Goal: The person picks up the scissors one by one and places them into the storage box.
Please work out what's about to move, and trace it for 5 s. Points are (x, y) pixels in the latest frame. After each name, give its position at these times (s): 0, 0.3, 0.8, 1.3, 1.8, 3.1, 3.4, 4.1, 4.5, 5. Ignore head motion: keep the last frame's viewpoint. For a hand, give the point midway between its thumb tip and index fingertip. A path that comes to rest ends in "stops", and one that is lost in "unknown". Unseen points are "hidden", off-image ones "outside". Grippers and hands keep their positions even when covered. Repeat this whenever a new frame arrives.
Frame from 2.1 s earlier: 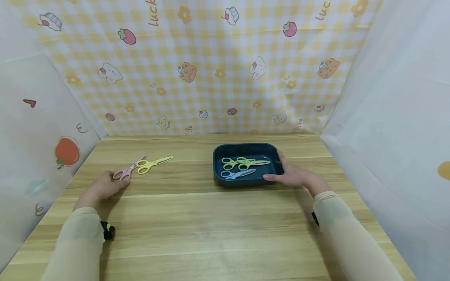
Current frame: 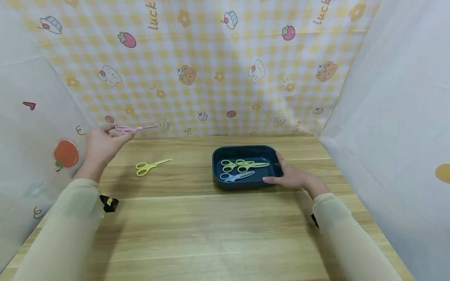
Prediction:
pink scissors: (135, 129) (154, 121) (196, 116) (221, 112) (244, 126) (256, 161) (259, 170) (258, 177) stops
left hand: (120, 126) (143, 118) (188, 114) (215, 113) (241, 127) (255, 169) (249, 173) (241, 176) (229, 165) (203, 150)

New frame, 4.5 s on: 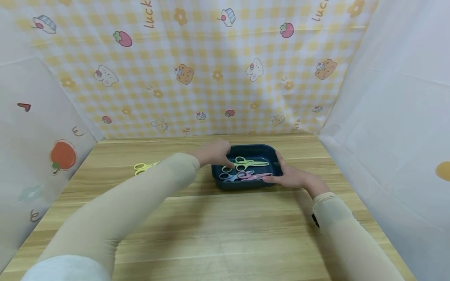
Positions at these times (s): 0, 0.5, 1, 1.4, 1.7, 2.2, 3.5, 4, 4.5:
left hand: (227, 165) (201, 151) (172, 138) (150, 137) (143, 143) (138, 158) (136, 170) stops

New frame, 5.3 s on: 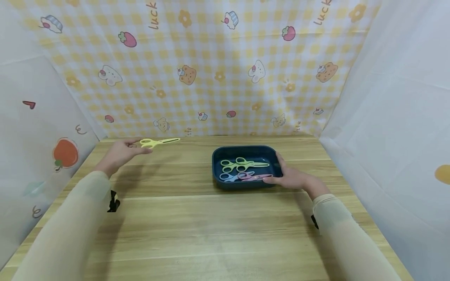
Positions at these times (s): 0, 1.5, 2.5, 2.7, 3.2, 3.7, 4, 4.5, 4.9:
yellow scissors: (157, 143) (232, 136) (256, 164) (254, 165) (253, 167) stops
left hand: (143, 143) (222, 133) (248, 162) (247, 168) (242, 175) (241, 174) (237, 169) (228, 152) (208, 152)

